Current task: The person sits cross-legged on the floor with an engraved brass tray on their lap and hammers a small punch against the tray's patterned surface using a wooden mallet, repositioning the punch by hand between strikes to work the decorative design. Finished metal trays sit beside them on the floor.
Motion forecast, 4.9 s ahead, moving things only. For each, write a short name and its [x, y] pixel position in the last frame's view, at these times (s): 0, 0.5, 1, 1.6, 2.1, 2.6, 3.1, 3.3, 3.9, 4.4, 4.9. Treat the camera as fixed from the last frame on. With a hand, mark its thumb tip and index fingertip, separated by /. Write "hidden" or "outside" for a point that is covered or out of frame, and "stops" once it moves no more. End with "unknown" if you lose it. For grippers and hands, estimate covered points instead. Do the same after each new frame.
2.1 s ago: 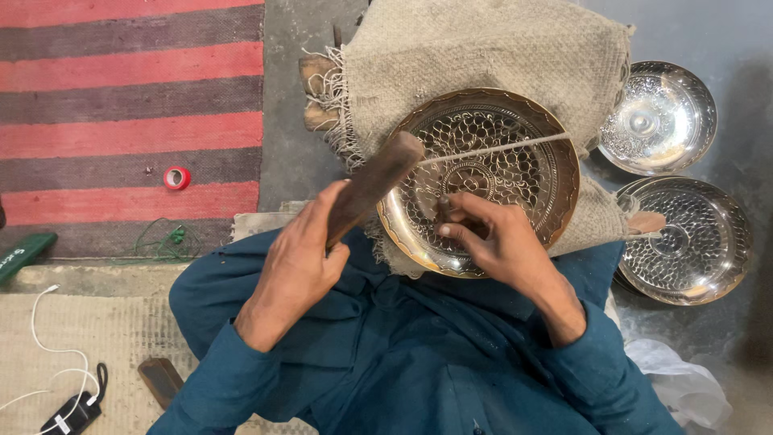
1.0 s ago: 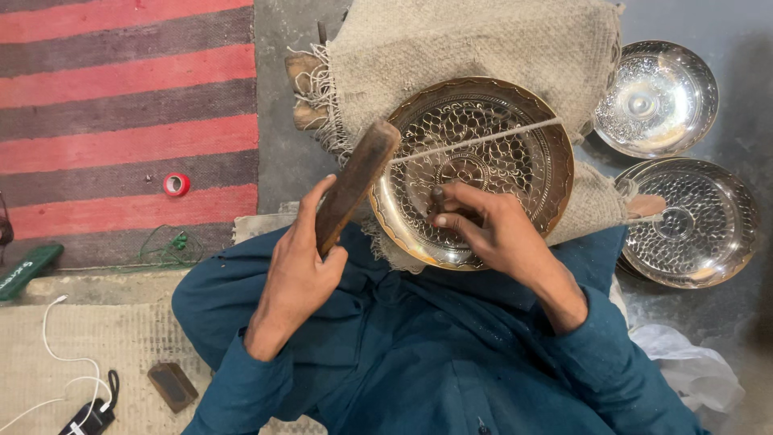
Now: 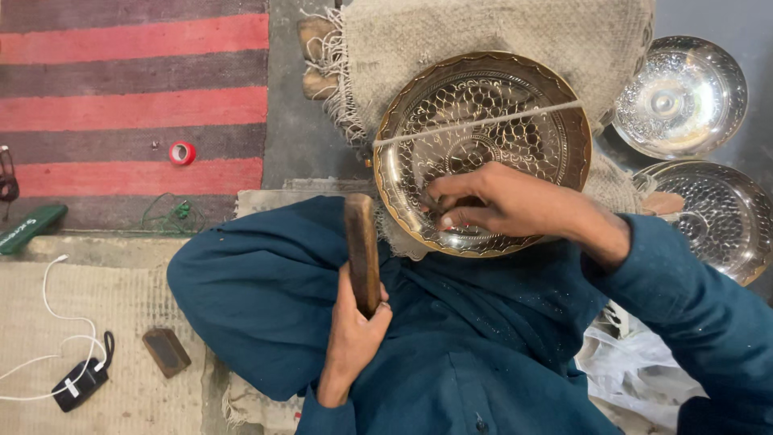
wooden mallet stick: [364, 263] [361, 246] [366, 248] [370, 246] [349, 240] [360, 244] [359, 249] [354, 250] [356, 259] [366, 256] [380, 255]
small metal punch: [431, 205] [437, 206] [435, 205] [436, 210] [434, 209] [434, 213] [422, 214] [422, 215] [423, 220] [441, 209] [444, 207]
left hand: [387, 300]/[369, 259] [377, 285]/[352, 229] [366, 284]/[349, 225] [357, 282]/[354, 224] [357, 271]/[334, 217] [350, 271]/[347, 213] [370, 283]/[349, 230] [371, 288]/[344, 237] [353, 289]/[335, 235] [382, 292]/[360, 242] [387, 294]/[368, 239]
right hand: [444, 227]/[422, 204] [446, 230]/[426, 200] [447, 233]/[425, 207] [449, 236]/[435, 213] [448, 235]/[428, 211] [455, 234]/[434, 219] [440, 229]/[410, 204] [440, 234]/[413, 215] [436, 241]/[415, 218] [454, 234]/[432, 208] [457, 233]/[436, 205]

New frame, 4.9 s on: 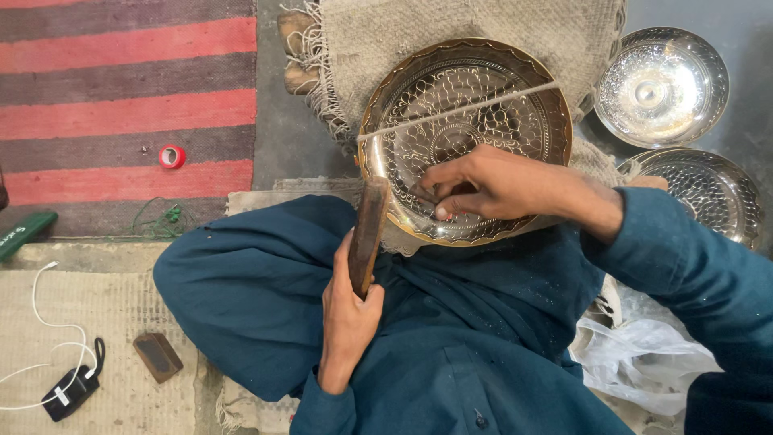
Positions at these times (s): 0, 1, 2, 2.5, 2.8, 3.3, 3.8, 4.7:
wooden mallet stick: [365, 245] [342, 239] [335, 235] [361, 235] [333, 233] [351, 239] [352, 261] [334, 260]
small metal punch: [425, 193] [426, 197] [426, 201] [429, 200] [424, 201] [416, 205] [414, 213] [426, 159]
left hand: [373, 284]/[352, 229] [360, 268]/[328, 221] [353, 258]/[323, 211] [353, 260]/[349, 208] [356, 258]/[321, 209] [366, 270]/[339, 221] [378, 290]/[339, 245] [358, 296]/[326, 251]
right hand: [438, 218]/[417, 192] [439, 219]/[418, 190] [438, 221]/[414, 201] [446, 223]/[429, 205] [437, 223]/[414, 197] [430, 228]/[410, 210] [429, 233]/[407, 220] [439, 184]/[422, 171]

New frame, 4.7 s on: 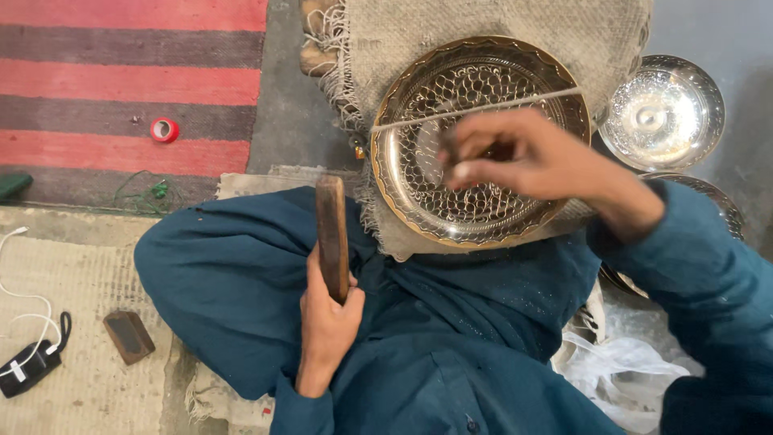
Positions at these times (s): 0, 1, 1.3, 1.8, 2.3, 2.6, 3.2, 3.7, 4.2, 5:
wooden mallet stick: [335, 248] [359, 335] [359, 335] [359, 335] [360, 318] [340, 323] [302, 236] [306, 207] [305, 202] [300, 196]
small metal punch: [447, 150] [554, 122] [547, 124] [537, 127] [526, 130] [401, 152] [382, 157] stops
left hand: [355, 287]/[325, 238] [362, 288]/[361, 271] [426, 230]/[407, 227] [381, 124]/[373, 112] [357, 345]/[345, 317] [329, 337]/[326, 325] [333, 276]/[313, 241] [304, 247]/[283, 187] [297, 234]/[287, 175] [291, 224]/[278, 168]
right hand: [458, 176]/[440, 162] [560, 131]/[559, 113] [622, 98]/[606, 83] [605, 122]/[601, 101] [546, 156]/[532, 149] [407, 174]/[406, 159] [393, 183]/[383, 166] [395, 181]/[381, 165] [397, 182]/[382, 165] [399, 183]/[386, 170]

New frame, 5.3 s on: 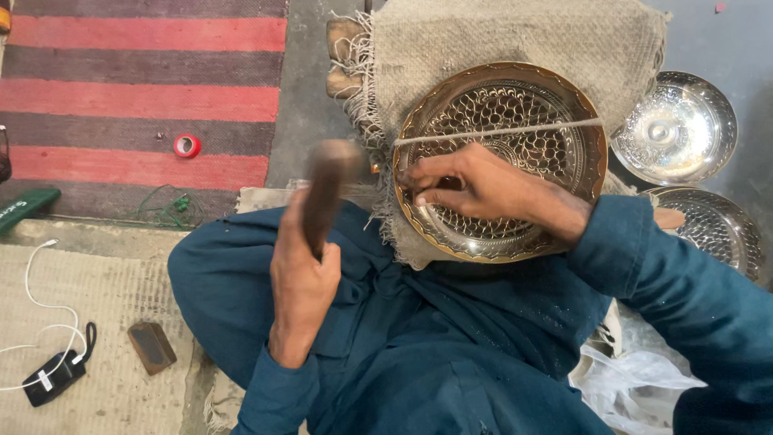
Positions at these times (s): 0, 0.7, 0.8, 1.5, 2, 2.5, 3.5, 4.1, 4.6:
wooden mallet stick: [320, 215] [329, 211] [311, 207] [327, 209] [336, 227] [291, 231] [358, 216] [370, 195] [377, 174]
small metal punch: [407, 180] [408, 180] [406, 181] [401, 176] [404, 188] [461, 134] [455, 187] stops
left hand: [325, 240]/[306, 187] [321, 235]/[312, 182] [323, 235]/[305, 181] [334, 243]/[310, 185] [323, 254]/[314, 201] [323, 262]/[297, 230] [355, 263]/[352, 209] [354, 229]/[362, 158] [354, 223]/[364, 157]
right hand: [423, 201]/[407, 188] [422, 202]/[403, 184] [421, 201]/[403, 184] [416, 199]/[405, 178] [416, 208]/[400, 195] [458, 166]/[455, 162] [453, 207]/[453, 180] [457, 212]/[457, 194] [458, 211]/[456, 184]

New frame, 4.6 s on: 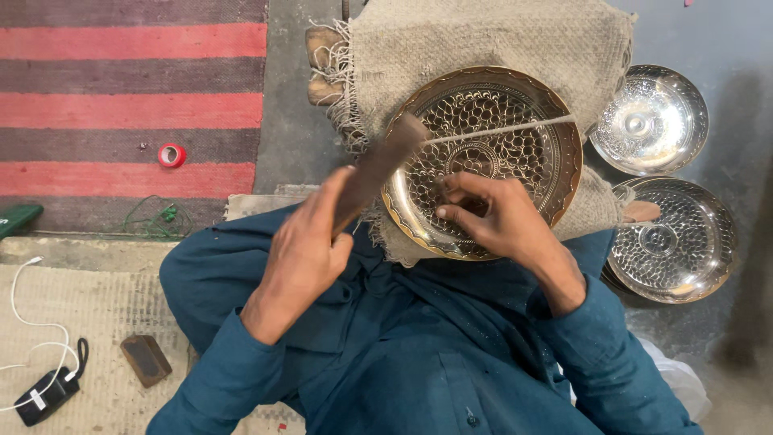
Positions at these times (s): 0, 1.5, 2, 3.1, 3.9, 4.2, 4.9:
wooden mallet stick: [360, 186] [359, 195] [369, 186] [366, 247] [372, 240] [358, 230] [369, 230]
left hand: [342, 230]/[348, 167] [341, 220]/[354, 158] [350, 220]/[357, 154] [371, 286]/[357, 237] [359, 270]/[359, 211] [362, 266]/[357, 210] [356, 257]/[352, 204]
right hand: [442, 213]/[439, 187] [450, 211]/[444, 193] [447, 211]/[444, 191] [451, 227]/[438, 202] stops

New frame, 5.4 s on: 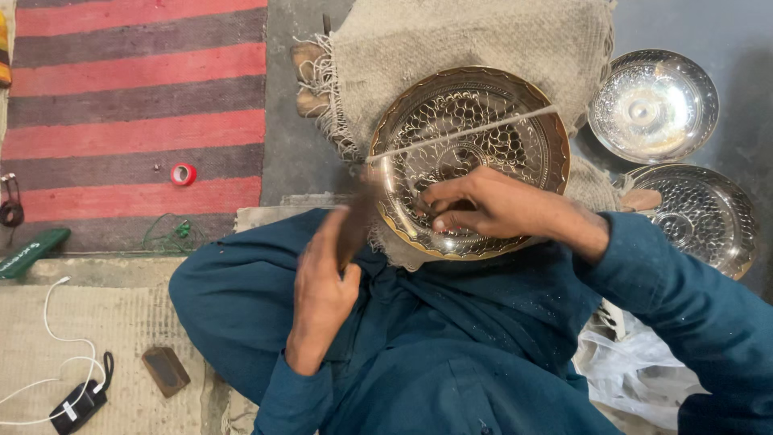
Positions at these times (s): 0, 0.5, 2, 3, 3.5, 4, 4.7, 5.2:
wooden mallet stick: [351, 232] [356, 235] [367, 265] [371, 258] [346, 255] [368, 251] [364, 257] [374, 264]
small metal punch: [424, 207] [423, 205] [432, 216] [432, 221] [434, 222] [432, 221] [428, 221] [427, 227]
left hand: [350, 260]/[330, 207] [348, 262]/[341, 205] [381, 296]/[356, 253] [365, 287]/[352, 236] [365, 279]/[349, 230] [362, 278]/[350, 228] [383, 289]/[355, 243] [367, 288]/[353, 243]
right hand: [438, 230]/[417, 208] [436, 225]/[416, 201] [450, 240]/[427, 216] [449, 240]/[427, 220] [449, 242]/[428, 216] [448, 241]/[424, 223] [441, 242]/[421, 227] [442, 244]/[422, 228]

